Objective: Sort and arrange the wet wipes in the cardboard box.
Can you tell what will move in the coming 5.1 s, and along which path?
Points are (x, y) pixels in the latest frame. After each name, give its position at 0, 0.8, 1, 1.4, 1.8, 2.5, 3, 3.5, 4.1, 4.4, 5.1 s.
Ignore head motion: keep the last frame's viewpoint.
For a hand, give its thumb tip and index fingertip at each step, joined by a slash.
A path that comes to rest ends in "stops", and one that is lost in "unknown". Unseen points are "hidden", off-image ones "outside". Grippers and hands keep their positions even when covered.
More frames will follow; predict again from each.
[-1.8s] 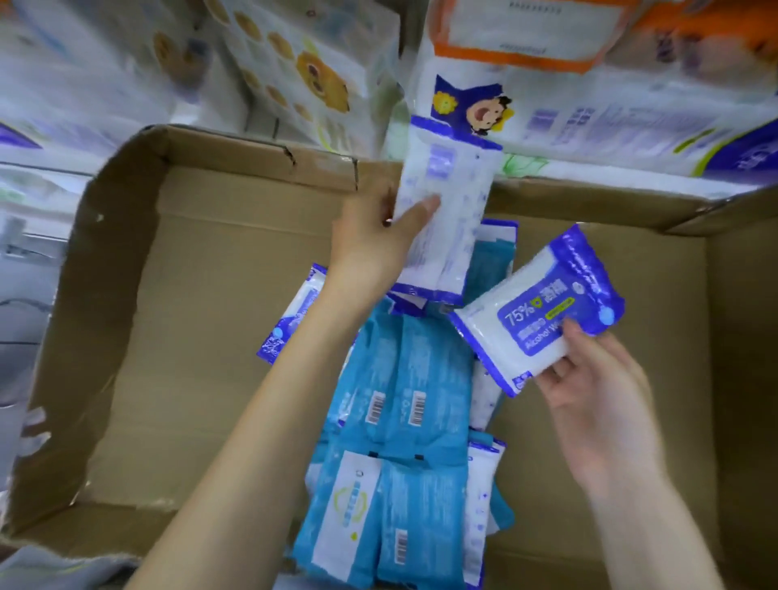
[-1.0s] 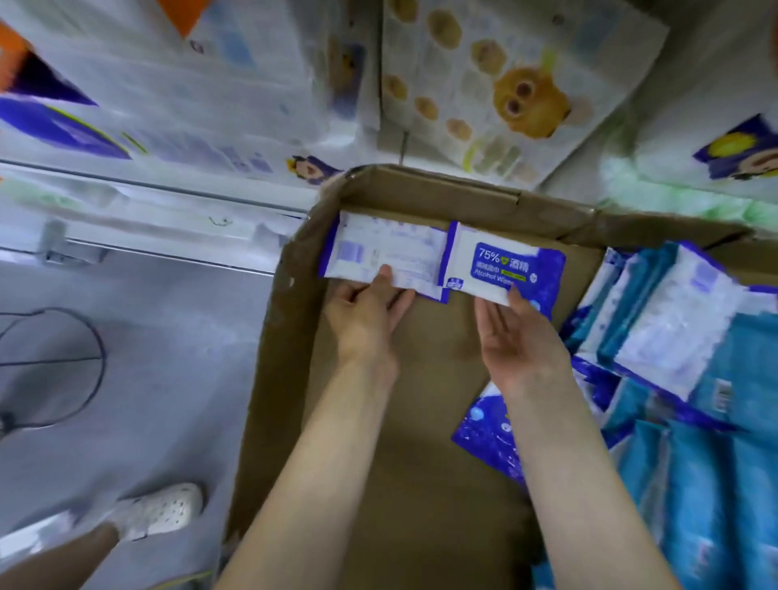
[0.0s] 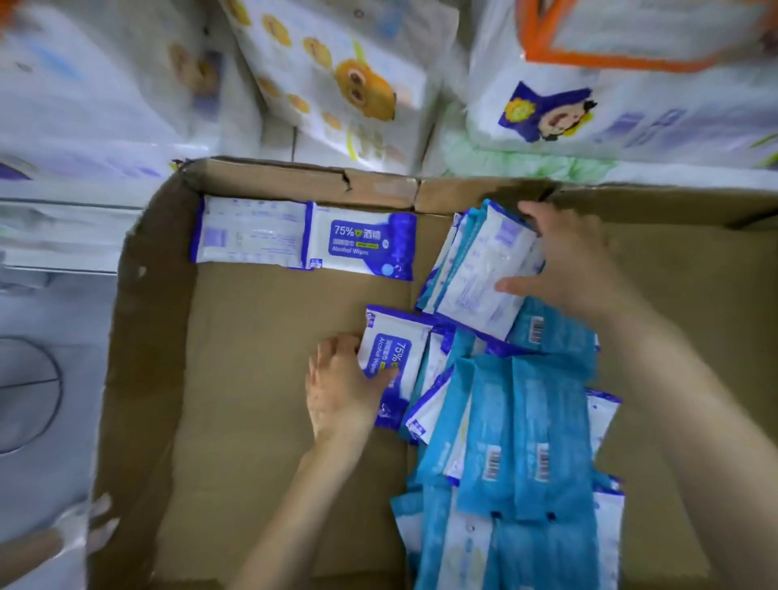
white and purple alcohol wipes pack: (393, 362) (253, 228) stops
white and purple alcohol wipes pack: (492, 270) (369, 241) (362, 238) (353, 237) stops
teal wipes pack: (551, 435) (551, 435) (551, 435) (551, 435) (551, 435) (604, 421) (756, 283) (746, 261) stops
teal wipes pack: (487, 432) (487, 432) (487, 432) (489, 427) (490, 423) (519, 424) (680, 255) (657, 264) (677, 249) stops
teal wipes pack: hidden (493, 262) (493, 262) (493, 262) (493, 262) (493, 262) (493, 262) (493, 262) (486, 268) (496, 262) (715, 275)
teal wipes pack: (557, 331) (557, 331) (557, 331) (557, 331) (557, 331) (557, 331) (557, 331) (557, 331) (553, 309) (654, 303) (735, 325)
left hand: (392, 364)/(364, 344) (258, 241)/(241, 251) (252, 232)/(250, 257) (332, 323)/(342, 346) (554, 451)/(468, 357) (496, 402)/(507, 418) (698, 225)/(709, 221) (672, 264)/(686, 222) (491, 264)/(447, 237) (490, 249)/(466, 236) (691, 251)/(683, 241)
right hand: (491, 287)/(521, 204) (383, 255)/(392, 247) (382, 242)/(418, 241) (429, 267)/(438, 238) (603, 410)/(618, 394) (620, 419)/(613, 411) (758, 291)/(750, 283) (759, 275)/(749, 291) (540, 305)/(584, 286) (666, 299)/(675, 295) (751, 334)/(754, 343)

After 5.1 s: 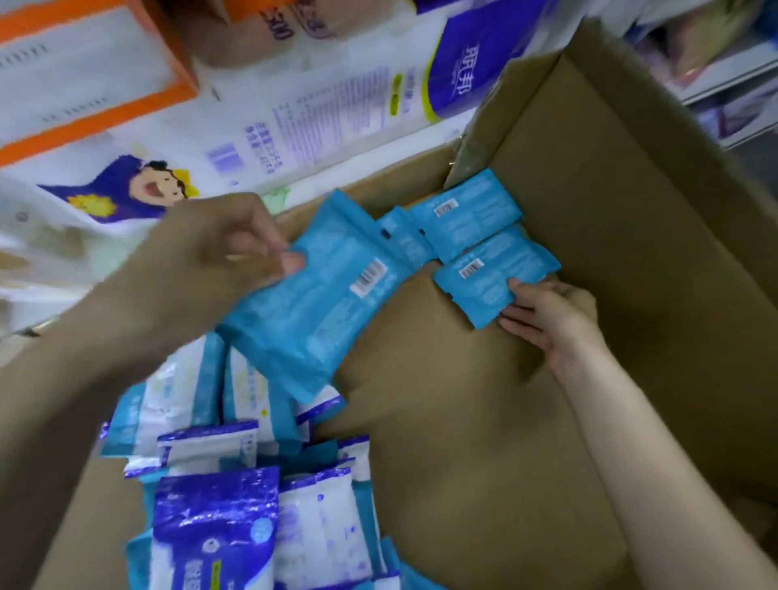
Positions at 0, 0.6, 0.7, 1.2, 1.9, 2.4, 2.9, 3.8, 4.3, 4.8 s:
teal wipes pack: (316, 292) (416, 323) (410, 324) (407, 312) stops
teal wipes pack: (496, 275) (497, 270) (491, 270) (487, 271) (475, 282) stops
teal wipes pack with white stripe: (168, 395) (168, 395) (168, 395) (168, 395) (185, 351) (339, 276) (371, 242) (383, 236) stops
teal wipes pack with white stripe: (259, 395) (259, 395) (259, 395) (255, 384) (250, 368) (484, 238) (474, 198) (464, 208) stops
white and purple alcohol wipes pack: hidden hidden hidden hidden hidden (166, 370) (166, 370) (172, 377) (162, 362) outside
white and purple alcohol wipes pack: hidden hidden hidden hidden hidden (277, 366) (277, 366) (269, 354) (284, 315) outside
left hand: (306, 270)/(276, 268) (434, 328)/(420, 245) (434, 323)/(420, 242) (415, 266)/(375, 217) (176, 376)/(158, 353) (319, 259)/(307, 279) (400, 288)/(400, 253) (179, 398)/(140, 394) (162, 377)/(131, 389) outside
right hand: (507, 280)/(520, 284) (519, 270)/(539, 273) (493, 288)/(510, 256) (451, 287)/(458, 246) (230, 362)/(242, 335) (487, 241)/(491, 239) (482, 191)/(494, 201) (272, 357)/(296, 330) (278, 329)/(284, 308) outside

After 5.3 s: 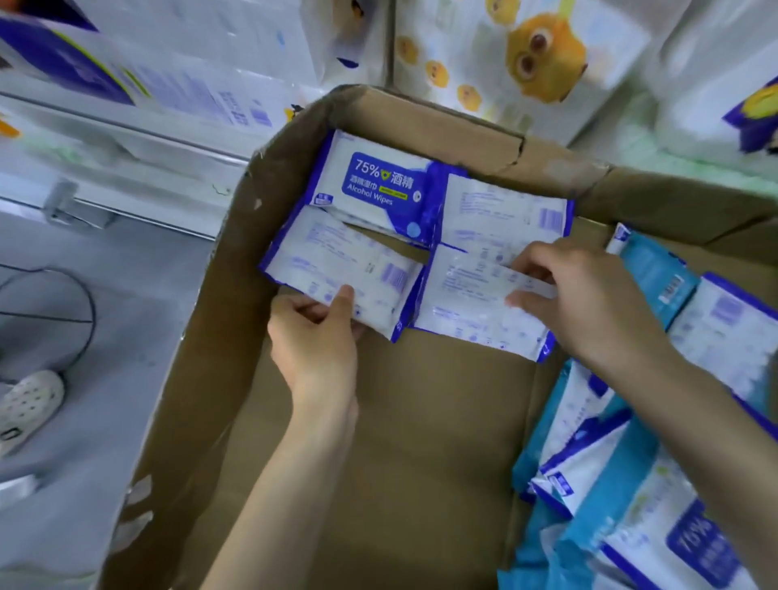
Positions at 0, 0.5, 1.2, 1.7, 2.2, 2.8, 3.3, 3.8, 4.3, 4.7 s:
white and purple alcohol wipes pack: (484, 302) (477, 301) (442, 290) (442, 290) (442, 290) (442, 290) (442, 290) (442, 290) hidden hidden
white and purple alcohol wipes pack: (693, 529) (693, 529) (701, 515) (684, 547) (691, 556) outside outside (540, 307) (482, 297) (483, 303)
white and purple alcohol wipes pack: hidden hidden hidden hidden outside outside (741, 405) (334, 274) (340, 266) (339, 263)
teal wipes pack with white stripe: (608, 487) (608, 487) (647, 453) (665, 487) (585, 443) (619, 469) (683, 513) stops
left hand: (340, 284)/(325, 299) (351, 272)/(359, 313) (670, 494)/(641, 485) (717, 559)/(671, 514) (620, 445)/(609, 432) (622, 476)/(632, 436) outside/(692, 389) (337, 260)/(325, 241) (375, 309)/(364, 255) (411, 305)/(396, 257)
right hand: (501, 294)/(511, 273) (505, 284)/(539, 264) (716, 524)/outside (748, 535)/outside outside outside outside (591, 319)/(585, 295) (491, 306)/(550, 214) (542, 288)/(543, 240)

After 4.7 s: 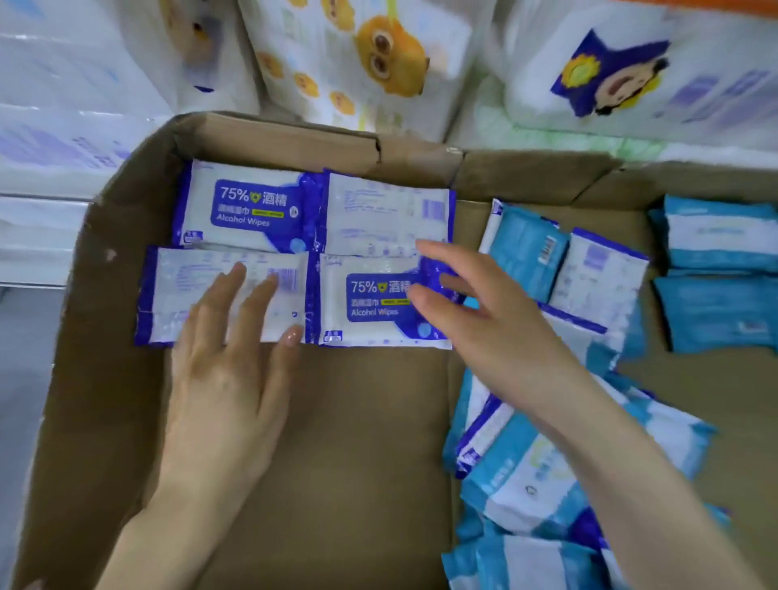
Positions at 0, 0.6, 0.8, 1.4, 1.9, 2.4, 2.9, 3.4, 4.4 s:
white and purple alcohol wipes pack: (225, 296) (204, 298) stops
teal wipes pack with white stripe: (535, 468) (575, 447) (571, 449) (562, 413) (742, 316) (732, 301) (724, 302) (726, 315) (726, 315)
teal wipes pack with white stripe: (581, 347) (576, 350) (559, 348) (632, 310) outside outside outside outside outside
white and purple alcohol wipes pack: hidden hidden hidden (533, 339) (533, 339) (533, 339) (533, 339) (533, 339) (400, 218)
white and purple alcohol wipes pack: (598, 286) (598, 286) (598, 286) (598, 286) (598, 286) (598, 286) (598, 286) (600, 297) (652, 237)
teal wipes pack: (526, 252) (526, 252) (526, 252) (526, 252) (526, 252) (526, 252) (526, 252) (539, 252) (543, 262)
left hand: (287, 325)/(274, 279) (556, 386)/(522, 382) (578, 448)/(518, 409) (613, 432)/(524, 402) (753, 301)/(740, 286) (764, 328)/(738, 280) outside/(772, 295) (550, 230)/(518, 209) (381, 210)/(379, 220)
right hand: (410, 280)/(406, 233) (592, 356)/(583, 335) (566, 341)/(586, 335) (697, 255)/(710, 269) outside outside outside (650, 281)/(659, 248) (695, 214)/(676, 210)

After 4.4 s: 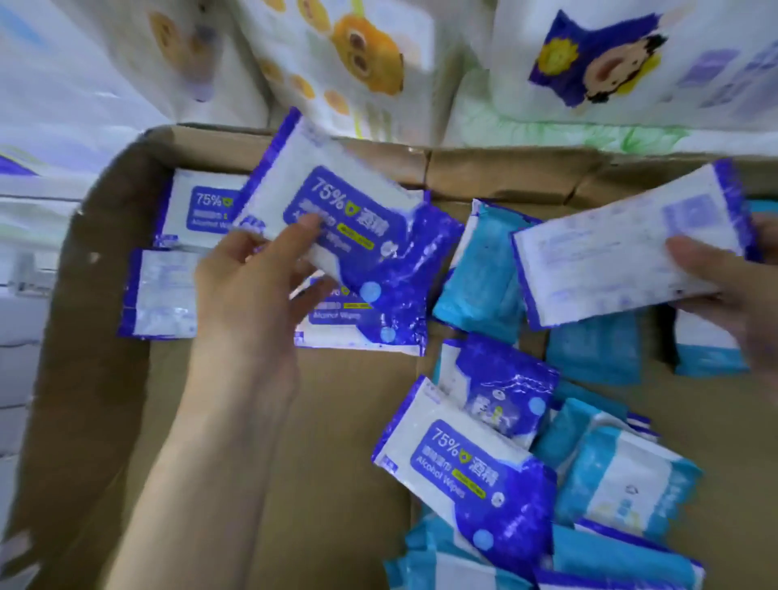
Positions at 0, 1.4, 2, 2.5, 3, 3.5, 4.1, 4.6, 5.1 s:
white and purple alcohol wipes pack: (346, 225) (215, 209) stops
white and purple alcohol wipes pack: (632, 246) (343, 214) stops
teal wipes pack: (486, 274) (489, 277) (511, 280) (750, 261) (752, 237) (747, 234) (739, 229) stops
teal wipes pack: (596, 347) (596, 347) (592, 324) outside outside outside outside stops
white and purple alcohol wipes pack: (468, 472) (468, 472) (468, 472) (468, 472) (468, 472) (468, 472) (500, 493) (467, 471) (215, 325)
white and purple alcohol wipes pack: hidden hidden (516, 242) (516, 242) (516, 242) (516, 242) (495, 275) (509, 278) (412, 298)
left hand: (316, 219)/(309, 229) (261, 223)/(251, 240) (520, 286)/(489, 243) outside outside outside (524, 401)/(486, 359) (463, 459)/(426, 421) (162, 322)/(176, 317)
right hand: (667, 222)/(666, 215) (481, 218)/(516, 195) (593, 295)/(605, 264) outside outside outside (502, 270)/(516, 224) (506, 288)/(549, 264) (445, 308)/(442, 288)

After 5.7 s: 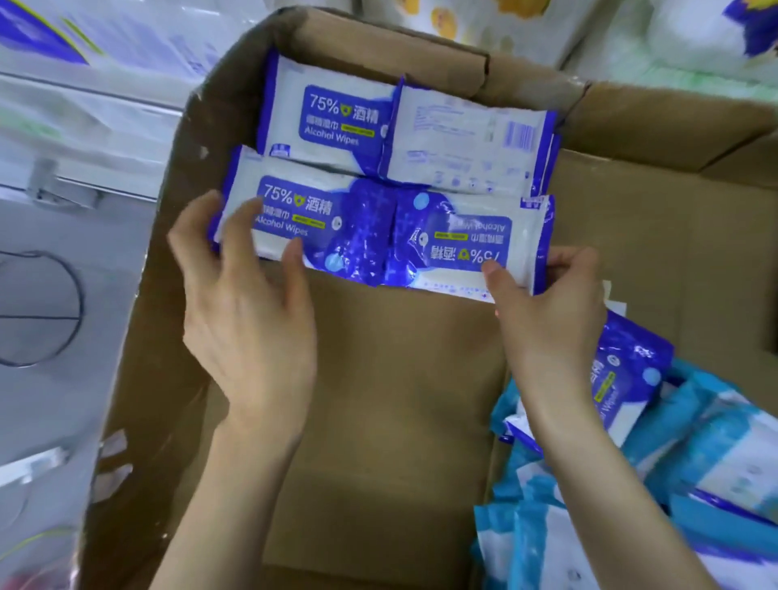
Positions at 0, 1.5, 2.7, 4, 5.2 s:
white and purple alcohol wipes pack: (468, 243) (447, 234) stops
teal wipes pack with white stripe: (559, 547) outside outside outside outside
white and purple alcohol wipes pack: (617, 377) (617, 377) (617, 377) (617, 377) (509, 338)
white and purple alcohol wipes pack: (718, 575) (718, 575) (718, 575) (718, 575) outside
left hand: (294, 239)/(256, 203) outside outside outside (503, 341)/(513, 336)
right hand: (489, 256)/(538, 257) outside outside outside outside

